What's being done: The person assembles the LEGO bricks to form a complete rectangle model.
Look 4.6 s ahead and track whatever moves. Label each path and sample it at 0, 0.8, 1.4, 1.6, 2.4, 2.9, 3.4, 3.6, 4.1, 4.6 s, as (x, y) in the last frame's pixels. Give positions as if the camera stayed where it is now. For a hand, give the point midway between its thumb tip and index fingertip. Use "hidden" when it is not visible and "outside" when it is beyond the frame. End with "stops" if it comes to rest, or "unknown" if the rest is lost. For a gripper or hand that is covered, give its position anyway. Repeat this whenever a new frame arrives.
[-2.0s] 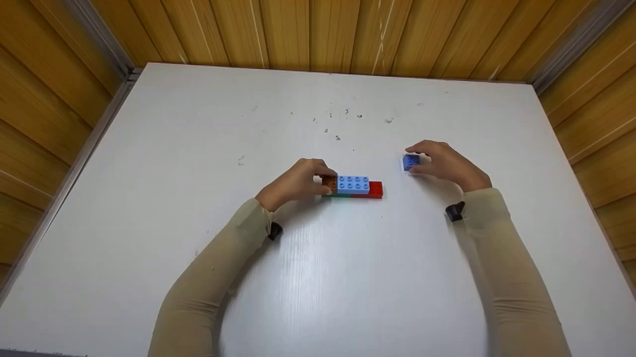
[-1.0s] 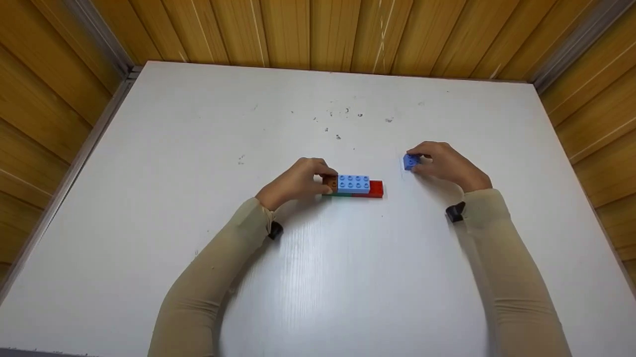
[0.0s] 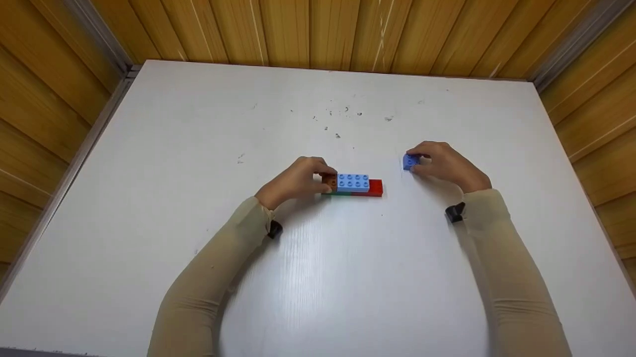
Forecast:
small blue square LEGO brick: (410, 162) (404, 165) (396, 168) (392, 169) (382, 177) (378, 180) stops
right hand: (417, 165) (410, 168) (401, 172) (397, 175) (387, 183) (383, 186) stops

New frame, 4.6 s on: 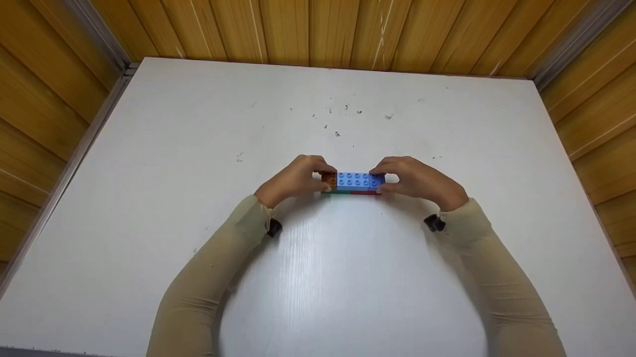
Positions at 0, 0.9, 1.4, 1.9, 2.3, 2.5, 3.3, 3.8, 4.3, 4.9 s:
small blue square LEGO brick: (376, 181) (376, 181) (376, 181) (376, 181) (376, 182) (376, 182) (375, 173) (376, 162) (373, 155) (373, 149)
multicolored LEGO brick assembly: (351, 183) (351, 183) (351, 183) (352, 183) (352, 183) (352, 183) (351, 177) (353, 167) (351, 160) (352, 156)
left hand: (339, 184) (340, 185) (339, 185) (339, 185) (339, 185) (339, 185) (338, 174) (337, 160) (335, 151) (335, 150)
right hand: (380, 188) (379, 189) (379, 188) (379, 188) (378, 188) (379, 188) (378, 178) (380, 165) (379, 156) (377, 150)

